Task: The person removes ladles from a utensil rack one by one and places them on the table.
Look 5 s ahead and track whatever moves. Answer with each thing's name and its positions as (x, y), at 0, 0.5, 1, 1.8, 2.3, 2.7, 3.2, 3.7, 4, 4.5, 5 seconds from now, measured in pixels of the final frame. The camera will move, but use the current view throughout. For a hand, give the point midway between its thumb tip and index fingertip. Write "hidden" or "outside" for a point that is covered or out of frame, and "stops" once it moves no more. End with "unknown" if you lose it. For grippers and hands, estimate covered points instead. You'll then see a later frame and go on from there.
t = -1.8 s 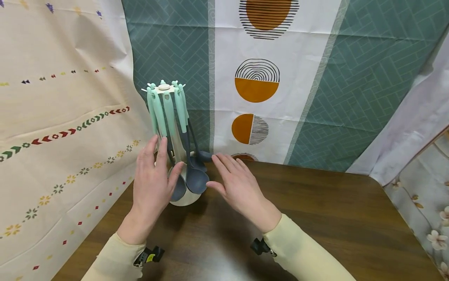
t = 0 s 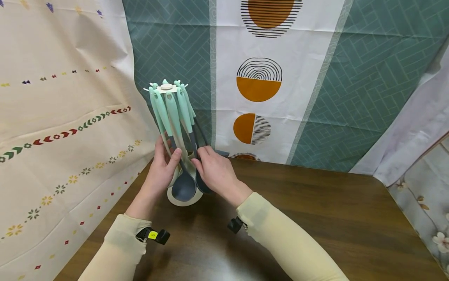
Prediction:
white and mint utensil rack with hanging utensils: (176, 143) (181, 142) (181, 143) (183, 147) (177, 150) (182, 152) (172, 152) stops
dark gray ladle with mint handle: (194, 146) (197, 145) (198, 145) (201, 149) (196, 149) (206, 152) (200, 152) (199, 152) (200, 151) (198, 152) (201, 150)
dark gray ladle with mint handle: (176, 151) (180, 149) (179, 149) (182, 154) (178, 156) (186, 158) (178, 158) (185, 156) (184, 157) (186, 156) (187, 155)
left hand: (170, 140) (174, 139) (174, 138) (178, 144) (174, 146) (180, 147) (167, 150) (171, 152) (170, 154) (171, 156) (174, 156)
right hand: (194, 161) (196, 161) (199, 161) (207, 164) (205, 164) (216, 166) (211, 169) stops

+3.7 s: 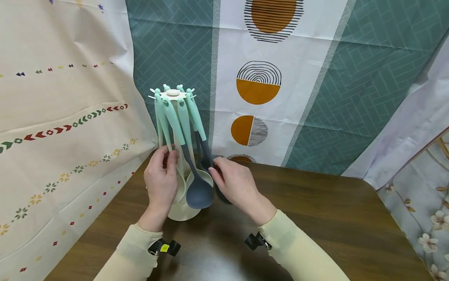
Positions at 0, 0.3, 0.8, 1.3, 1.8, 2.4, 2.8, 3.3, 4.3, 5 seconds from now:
dark gray ladle with mint handle: (208, 151) (209, 149) (208, 150) (211, 149) (214, 146) (229, 151) (251, 158) (276, 168) (305, 191) (329, 202)
dark gray ladle with mint handle: (187, 155) (186, 156) (188, 155) (190, 154) (194, 153) (195, 151) stops
left hand: (172, 151) (171, 153) (172, 155) (175, 155) (176, 157) (178, 157) (176, 159) (178, 161) stops
right hand: (210, 171) (212, 170) (209, 172) (211, 170) (212, 168) (227, 172) (248, 179) (274, 188) (303, 206) (328, 216)

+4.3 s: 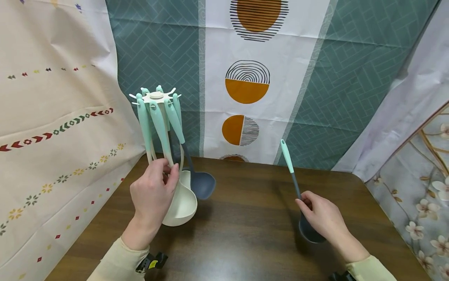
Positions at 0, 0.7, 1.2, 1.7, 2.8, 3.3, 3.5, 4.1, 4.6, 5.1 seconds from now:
dark gray ladle with mint handle: (297, 188) (321, 198) (335, 202) (348, 206) hidden hidden hidden hidden (375, 217) (377, 223)
right hand: (296, 204) (321, 211) (335, 214) (350, 220) unknown

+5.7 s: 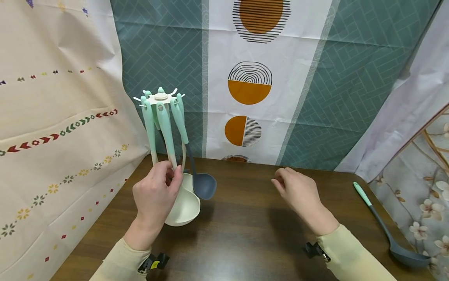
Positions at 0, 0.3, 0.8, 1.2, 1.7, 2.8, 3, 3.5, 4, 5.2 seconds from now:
right hand: (273, 182) (245, 175) (211, 172) (196, 168) (191, 167) (190, 168) (190, 168) (191, 169) (192, 168) (196, 168)

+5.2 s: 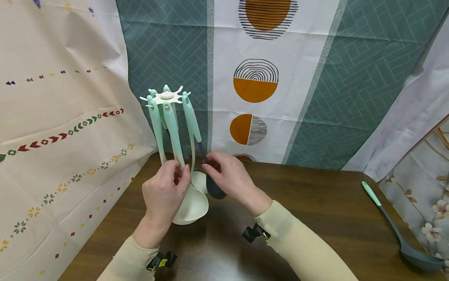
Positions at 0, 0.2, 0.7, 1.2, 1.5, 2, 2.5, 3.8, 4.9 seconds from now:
dark gray ladle with mint handle: (203, 151) (204, 151) (210, 152) (220, 154) (226, 157) (237, 160) (244, 168) (266, 184) (298, 193)
right hand: (201, 167) (203, 167) (209, 169) (218, 171) (225, 173) (235, 176) (243, 182) (265, 195) (297, 204)

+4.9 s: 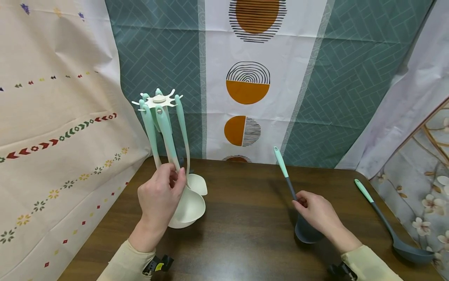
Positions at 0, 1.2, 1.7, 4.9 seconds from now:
dark gray ladle with mint handle: (293, 192) (326, 200) (340, 203) (367, 219)
right hand: (292, 204) (327, 209) (341, 213) (366, 223)

